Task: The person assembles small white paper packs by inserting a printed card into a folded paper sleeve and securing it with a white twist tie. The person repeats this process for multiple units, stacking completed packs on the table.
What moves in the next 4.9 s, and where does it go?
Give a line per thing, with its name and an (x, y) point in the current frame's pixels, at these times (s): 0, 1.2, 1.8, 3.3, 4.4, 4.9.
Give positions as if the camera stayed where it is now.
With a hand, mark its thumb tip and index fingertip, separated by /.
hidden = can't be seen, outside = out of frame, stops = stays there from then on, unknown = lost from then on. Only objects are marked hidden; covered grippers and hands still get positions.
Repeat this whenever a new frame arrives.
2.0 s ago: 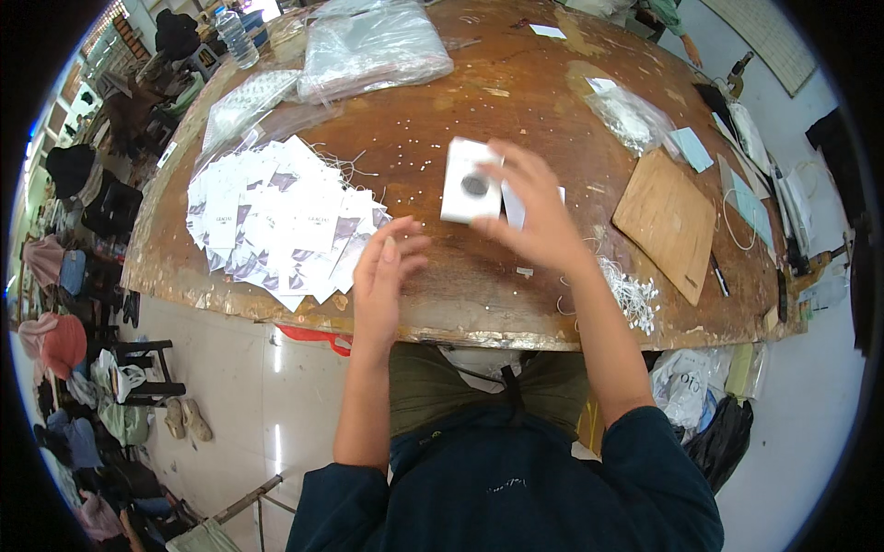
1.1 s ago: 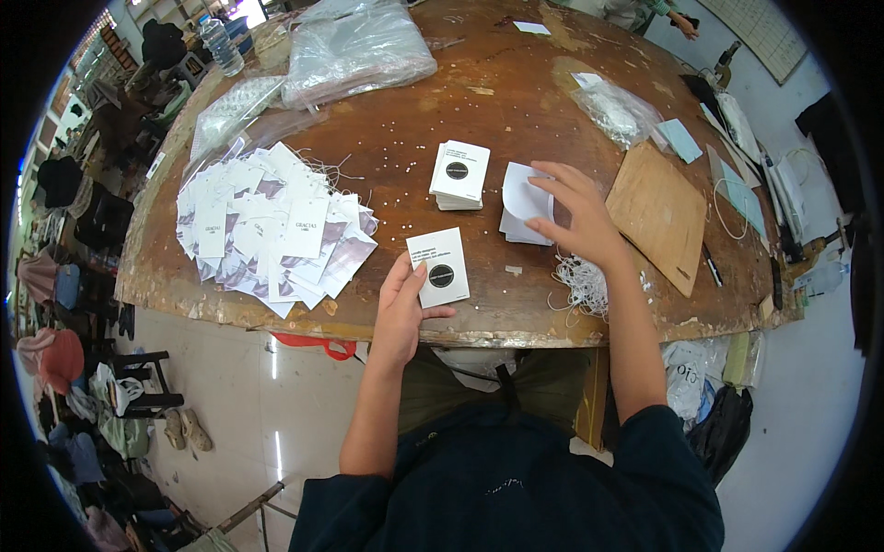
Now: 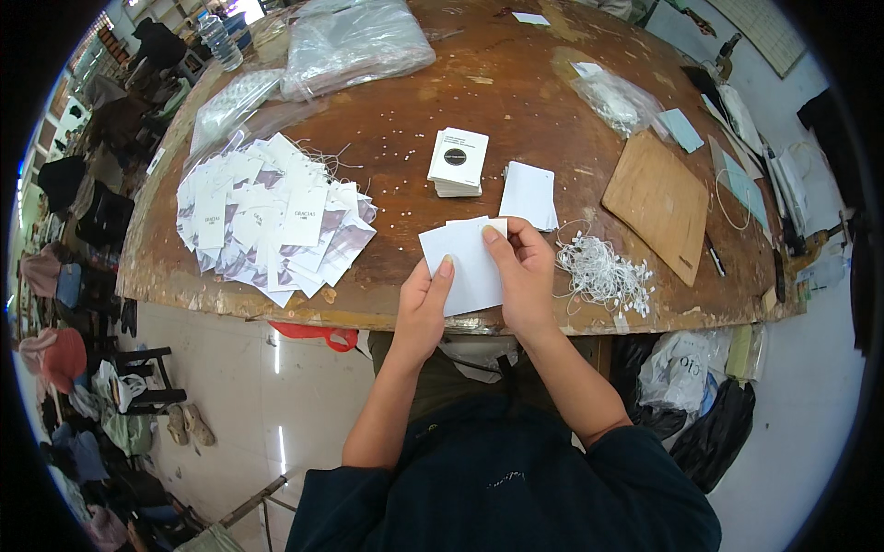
printed card with black circle: (477, 261) (484, 262) (471, 267) hidden hidden (433, 263)
plain-backed white card: (463, 266) (462, 270) (450, 273) (504, 317) (445, 276) (426, 282)
white string tie: hidden hidden (563, 252) (515, 264) hidden (481, 238)
left hand: (446, 262)/(458, 245) (459, 257)/(463, 246) (448, 265)/(445, 252) (500, 318)/(505, 296) (449, 274)/(441, 260) (418, 284)/(439, 270)
right hand: (489, 230)/(483, 229) (492, 232)/(489, 231) (538, 228)/(543, 216) (536, 266)/(536, 255) (473, 247)/(475, 245) (488, 210)/(494, 225)

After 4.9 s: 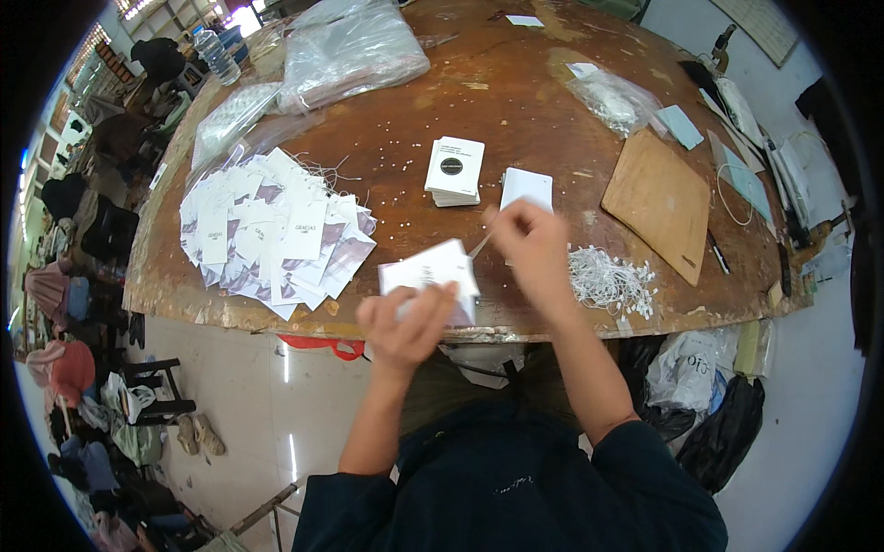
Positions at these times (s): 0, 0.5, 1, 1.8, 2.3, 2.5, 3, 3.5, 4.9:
printed card with black circle: (431, 275) (304, 241) stops
plain-backed white card: (425, 293) (346, 251) hidden hidden hidden hidden hidden hidden hidden
printed card with black circle: (454, 164) (454, 164) (460, 154) (433, 272) (446, 270) (452, 269) (464, 264) (463, 271) (504, 324)
plain-backed white card: (528, 190) (528, 190) (528, 190) (527, 196) (441, 280) (440, 276) (446, 273) (446, 281) (487, 334)
left hand: (418, 294)/(438, 280) (371, 261)/(349, 238) (391, 258)/(384, 239) (420, 269)/(434, 260) (425, 265)/(437, 247) (434, 267)/(442, 248) (430, 265)/(442, 249) (438, 272)/(441, 254) (487, 325)/(492, 307)
right hand: (485, 218)/(492, 233) (461, 201)/(469, 156) (467, 188)/(469, 148) (527, 228)/(532, 187) (463, 318)/(445, 245) (469, 254)/(471, 220) (474, 237)/(467, 242) (470, 243)/(462, 250) (509, 262)/(501, 253)

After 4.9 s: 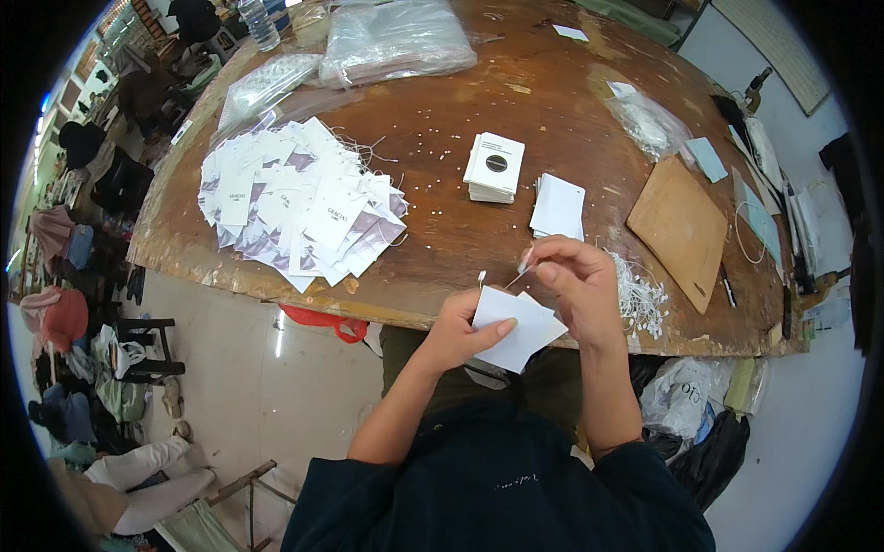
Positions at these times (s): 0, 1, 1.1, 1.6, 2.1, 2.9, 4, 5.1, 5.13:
printed card with black circle: (529, 323) hidden hidden (447, 275) (322, 207) (317, 212) stops
plain-backed white card: (514, 330) (450, 287) (454, 289) (441, 289) hidden hidden hidden hidden hidden
printed card with black circle: (496, 163) (496, 163) (496, 163) (496, 163) (495, 164) (472, 222) hidden (490, 277) (491, 277)
plain-backed white card: (558, 206) (558, 206) (558, 206) (558, 206) (558, 206) (558, 206) (477, 280) stops
left hand: (508, 323)/(514, 306) (453, 280)/(447, 272) (458, 284)/(450, 273) (453, 295)/(466, 289) (360, 219)/(343, 196) (424, 238)/(445, 216) (430, 246)/(463, 239) (474, 267)/(481, 256) (475, 268)/(482, 256)
right hand: (543, 263)/(535, 253) (484, 261)/(485, 256) (485, 262)/(484, 258) (475, 249)/(476, 261) (496, 189)/(510, 148) (486, 263)/(485, 194) (481, 325)/(477, 232) (503, 247)/(502, 252) (504, 246)/(502, 251)

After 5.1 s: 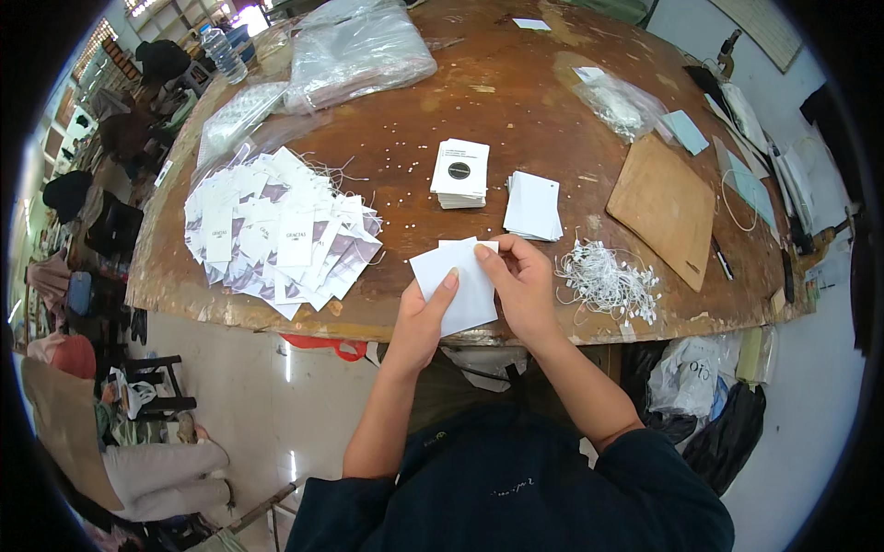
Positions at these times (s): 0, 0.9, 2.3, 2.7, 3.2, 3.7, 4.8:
printed card with black circle: (468, 279) (460, 279) (514, 311) (514, 307) (447, 274) hidden (294, 243)
plain-backed white card: (453, 287) (448, 284) (494, 325) (496, 317) (435, 284) (423, 285) (347, 242)
white string tie: hidden (585, 233) (620, 228) (582, 238) (519, 257) hidden hidden
left hand: (451, 272)/(459, 259) (443, 273)/(434, 255) (494, 306)/(494, 285) (495, 297)/(500, 276) (437, 271)/(431, 247) (431, 281)/(418, 265) (374, 266)/(356, 242)
right hand: (477, 247)/(476, 252) (592, 228)/(592, 220) (645, 206)/(639, 194) (509, 285)/(496, 243) (577, 229)/(578, 245) (452, 256)/(454, 256) (470, 191)/(475, 155)

